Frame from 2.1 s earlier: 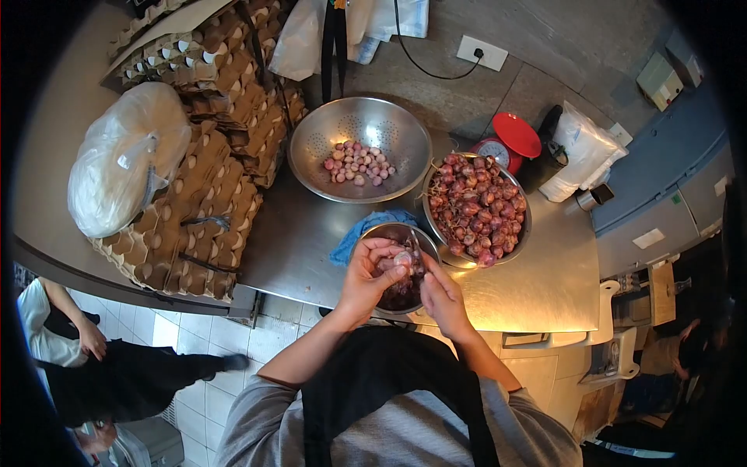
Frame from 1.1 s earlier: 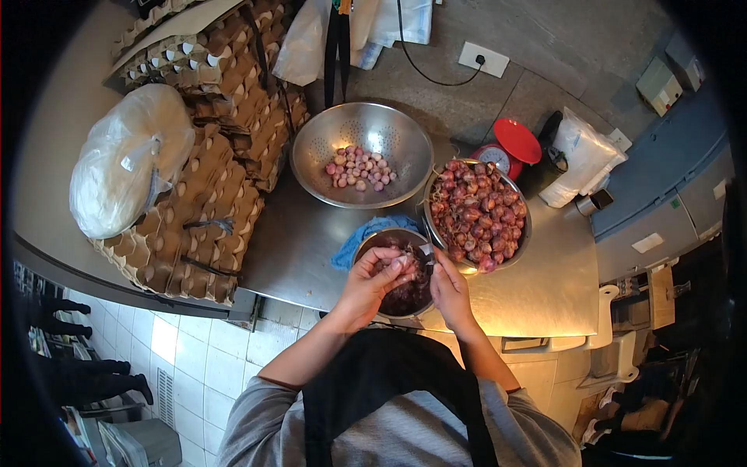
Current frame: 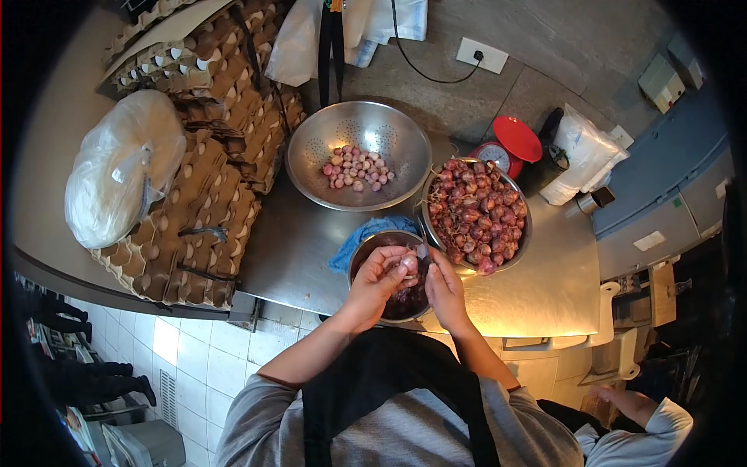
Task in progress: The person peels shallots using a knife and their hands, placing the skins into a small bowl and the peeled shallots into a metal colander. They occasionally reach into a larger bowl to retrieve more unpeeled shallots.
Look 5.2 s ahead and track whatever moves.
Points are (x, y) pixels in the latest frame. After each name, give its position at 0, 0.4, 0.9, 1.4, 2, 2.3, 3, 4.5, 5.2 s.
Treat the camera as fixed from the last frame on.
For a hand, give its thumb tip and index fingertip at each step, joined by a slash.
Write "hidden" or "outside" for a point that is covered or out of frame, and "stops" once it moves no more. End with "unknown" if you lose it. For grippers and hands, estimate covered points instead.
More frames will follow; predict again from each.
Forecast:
small paring knife: (421, 258) (401, 251) (401, 249) (391, 260) (374, 277) (388, 272) (410, 263) (406, 260) (476, 272)
shallot: (409, 265) (403, 259) (400, 260) (376, 273) (366, 288) (386, 284) (394, 274) (348, 249) hidden
left hand: (404, 266)/(407, 253) (399, 262)/(399, 252) (399, 265)/(396, 253) (380, 276)/(373, 266) (367, 292)/(359, 277) (387, 289)/(383, 274) (388, 278)/(396, 263) (365, 253)/(355, 241) (440, 224)/(441, 218)
right hand: (431, 268)/(426, 250) (416, 282)/(413, 257) (416, 279)/(412, 253) (397, 283)/(394, 261) (389, 304)/(383, 282) (407, 298)/(401, 272) (423, 288)/(418, 266) (414, 279)/(409, 260) (475, 294)/(477, 272)

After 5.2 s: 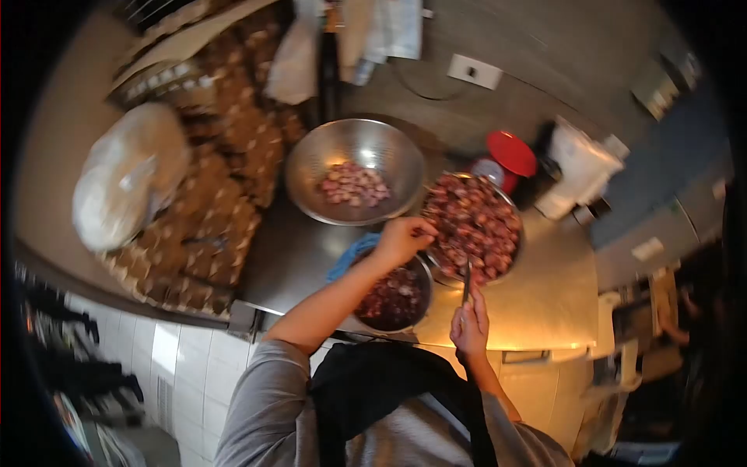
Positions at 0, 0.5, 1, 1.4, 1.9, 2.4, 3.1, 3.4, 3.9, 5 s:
small paring knife: (467, 284) (483, 294) (465, 260) (460, 262) (465, 256) (454, 260) (373, 279) (382, 278) (372, 279) (402, 266)
shallot: hidden hidden hidden hidden hidden (442, 219) (351, 282) (362, 284) (370, 289) (371, 282)
left hand: (432, 238)/(433, 232) (460, 235)/(462, 219) (464, 251)/(466, 225) (463, 260)/(464, 245) (462, 256)/(461, 236) (447, 229)/(441, 222) (352, 283)/(351, 275) (363, 285)/(364, 276) (379, 291)/(373, 281) (372, 275)/(378, 279)
right hand: (466, 305)/(468, 284) (479, 317)/(480, 298) (462, 281)/(464, 266) (460, 284)/(460, 268) (468, 276)/(467, 260) (453, 282)/(456, 259) (381, 304)/(378, 279) (391, 307)/(390, 281) (385, 298)/(382, 284) (410, 286)/(403, 292)

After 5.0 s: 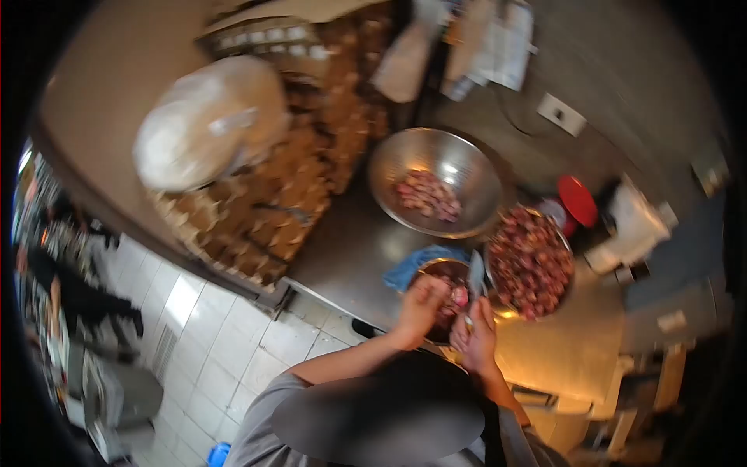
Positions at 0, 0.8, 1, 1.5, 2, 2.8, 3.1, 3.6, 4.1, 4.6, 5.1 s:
small paring knife: (475, 284) (495, 278) (486, 283) (456, 288) (482, 287) (460, 299) (455, 288) (458, 276) (479, 271) (480, 295) (482, 292)
shallot: (441, 292) (456, 296) (449, 293) (447, 298) (452, 292) (449, 302) (450, 297) (451, 289) (448, 291) (463, 287) (468, 296)
left hand: (444, 285)/(448, 290) (461, 298)/(464, 282) (454, 295)/(461, 282) (453, 299)/(456, 284) (453, 292)/(462, 276) (455, 298)/(462, 286) (454, 302)/(457, 288) (444, 292)/(449, 279) (446, 294)/(453, 280) (459, 287)/(460, 280) (468, 304)/(462, 287)
right hand: (478, 304)/(470, 308) (492, 301)/(483, 293) (489, 304)/(486, 286) (466, 316)/(467, 294) (482, 309)/(482, 290) (466, 324)/(475, 294) (460, 316)/(465, 299) (459, 301)/(458, 296) (478, 295)/(476, 285) (481, 317)/(480, 292) (482, 316)/(481, 293)

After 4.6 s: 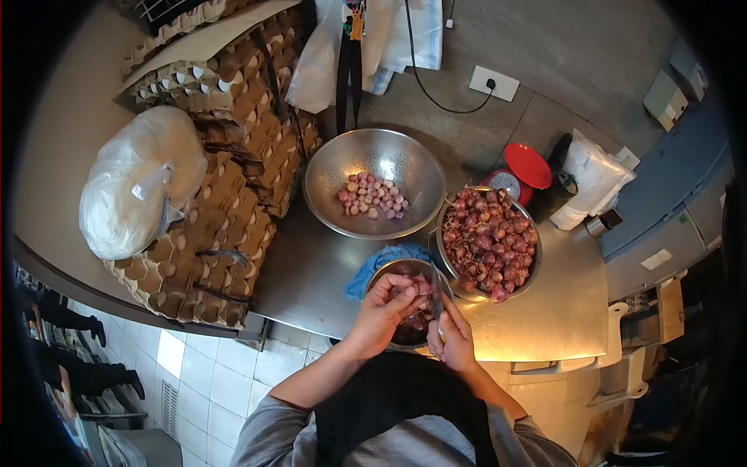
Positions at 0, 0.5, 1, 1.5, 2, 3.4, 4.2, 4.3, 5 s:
small paring knife: (437, 293) (437, 290) (434, 281) (430, 281) (435, 284) (432, 282) (418, 296) (424, 297) (419, 302)
shallot: (414, 291) (421, 298) (422, 299) (421, 298) (420, 291) (420, 293) (415, 308) stops
left hand: (410, 292)/(409, 283) (423, 306)/(413, 291) (424, 302)/(415, 287) (424, 300)/(423, 284) (413, 293)/(417, 285) (411, 292)/(420, 281) (414, 314)/(411, 298) stops
right hand: (442, 316)/(436, 289) (443, 314)/(436, 291) (440, 309)/(436, 290) (438, 306)/(435, 288) (441, 311)/(434, 289) (440, 311)/(435, 289) (429, 325)/(429, 296) (432, 325)/(425, 307) (433, 328)/(429, 301)

